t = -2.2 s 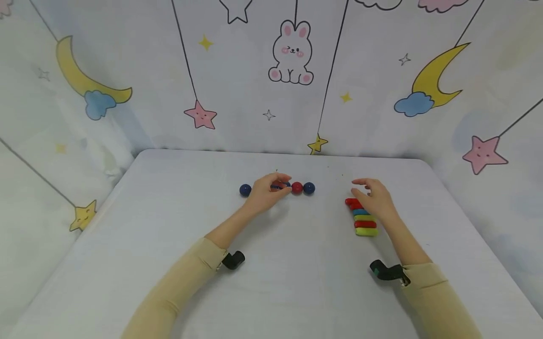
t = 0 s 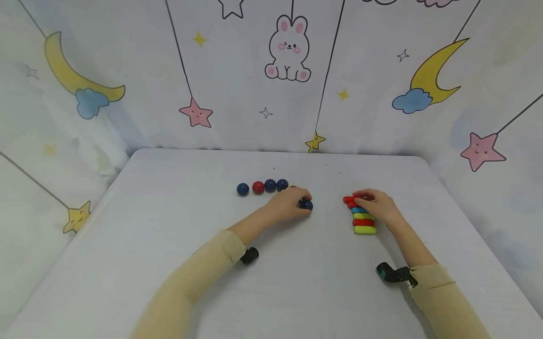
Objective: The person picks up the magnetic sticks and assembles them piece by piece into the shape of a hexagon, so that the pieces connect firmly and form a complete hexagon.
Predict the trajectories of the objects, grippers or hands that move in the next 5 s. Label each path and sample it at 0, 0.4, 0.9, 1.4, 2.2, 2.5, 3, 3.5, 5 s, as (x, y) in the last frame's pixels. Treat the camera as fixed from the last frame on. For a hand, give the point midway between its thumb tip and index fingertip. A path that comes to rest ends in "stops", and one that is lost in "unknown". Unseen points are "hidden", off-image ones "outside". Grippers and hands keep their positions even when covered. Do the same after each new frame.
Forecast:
dark blue magnetic ball: (306, 205) (293, 216) (274, 228) (251, 238) (241, 242) stops
red magnetic stick: (350, 200) (350, 200) (350, 200) (350, 200) (340, 199) (331, 200) (314, 209) (286, 225) (260, 237)
left hand: (313, 206) (299, 219) (278, 230) (257, 241) (245, 245) stops
right hand: (358, 198) (358, 198) (357, 197) (357, 198) (344, 198) (337, 200) (317, 211) (290, 226) (266, 237)

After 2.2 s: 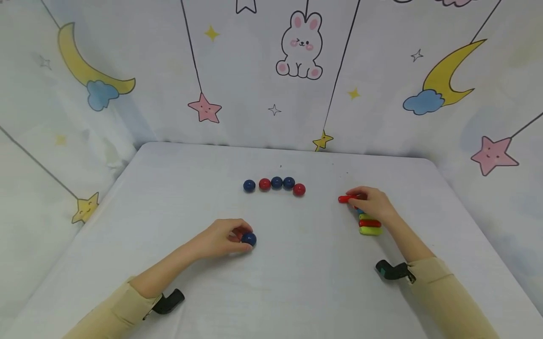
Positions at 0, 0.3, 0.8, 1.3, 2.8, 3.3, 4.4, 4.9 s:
red magnetic stick: (347, 199) (338, 200) (321, 209) (293, 223) (267, 235) stops
right hand: (352, 198) (344, 200) (324, 210) (297, 225) (273, 235) (292, 218) (304, 189) (300, 190)

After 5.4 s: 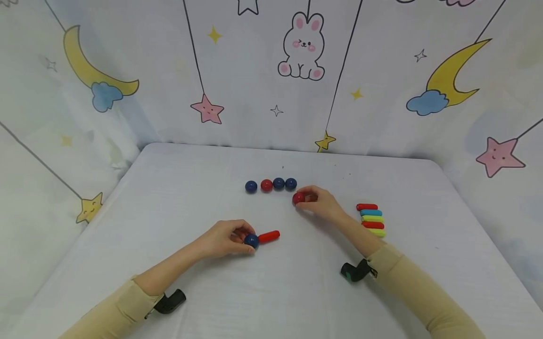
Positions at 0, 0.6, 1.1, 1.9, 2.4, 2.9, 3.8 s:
red magnetic ball: (299, 199) (290, 218) (284, 229) stops
red magnetic stick: (367, 206) (367, 206) (367, 206) (367, 206) (367, 206) (367, 206) (344, 205)
left hand: (255, 245) (255, 244) (255, 244) (273, 235) (285, 232) stops
right hand: (300, 199) (292, 219) (286, 229) (287, 230) (293, 228) (356, 203) (345, 207)

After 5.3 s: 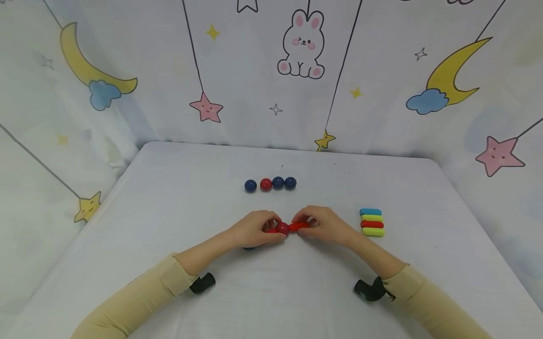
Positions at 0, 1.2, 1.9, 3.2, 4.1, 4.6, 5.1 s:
red magnetic stick: (299, 226) (291, 226) (291, 226) (291, 223) (291, 223) (289, 222) (286, 223)
dark blue magnetic ball: (290, 184) (290, 183) (298, 199) (304, 220) stops
light blue magnetic stick: (371, 212) (371, 212) (371, 212) (371, 212) (369, 211) (362, 210) (350, 208)
left hand: (284, 232) (284, 231) (284, 230) (300, 224) stops
right hand: (297, 228) (293, 183) (300, 199) (305, 222) (376, 206) (368, 208) (349, 210)

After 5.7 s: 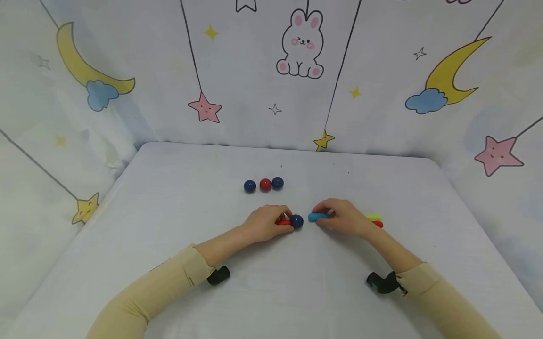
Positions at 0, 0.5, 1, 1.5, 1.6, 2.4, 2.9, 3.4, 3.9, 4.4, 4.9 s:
dark blue magnetic ball: (296, 221) (293, 221) (285, 221) (282, 220) (281, 220) (282, 220) (281, 218) (281, 218) hidden hidden hidden
light blue magnetic stick: (319, 217) (310, 220) (300, 221) stops
dark blue magnetic ball: (277, 183) (277, 183) (277, 183) (277, 183) (277, 183) (289, 192) (313, 211) (314, 218) stops
left hand: (294, 224) (291, 224) (295, 224) (293, 225) (292, 225) (292, 225) (292, 223) (292, 223) (304, 222) (310, 222) (309, 222)
right hand: (317, 218) (308, 222) (302, 223) (292, 192) (288, 187) (288, 193) (312, 211) (313, 219) (314, 221) (340, 213) (373, 216)

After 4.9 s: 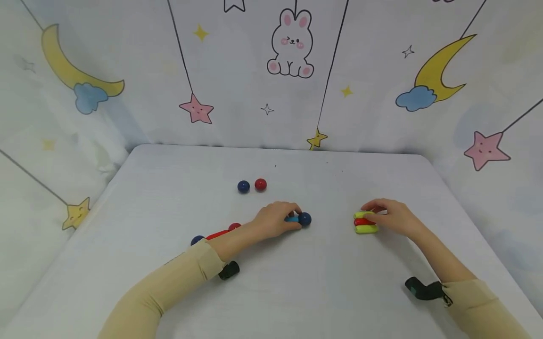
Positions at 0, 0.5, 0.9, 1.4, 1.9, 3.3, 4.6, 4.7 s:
light blue magnetic stick: (292, 219) (287, 220) (284, 220) (278, 221) hidden hidden (268, 219) (263, 218)
dark blue magnetic ball: (305, 219) (300, 219) (296, 221) (291, 221) (282, 220) (279, 220) stops
yellow-green magnetic stick: (364, 215) (353, 210) (324, 215) (307, 219) (298, 221) (296, 223) (293, 216) (294, 216)
red magnetic ball: (260, 185) (260, 185) (260, 185) (260, 185) (260, 185) (281, 194) (310, 213) (310, 214)
left hand: (303, 221) (298, 221) (295, 222) (289, 223) (294, 225) (292, 225) (281, 219) (272, 220)
right hand: (366, 214) (352, 212) (325, 217) (306, 222) (300, 224) (279, 195) (308, 216) (308, 216)

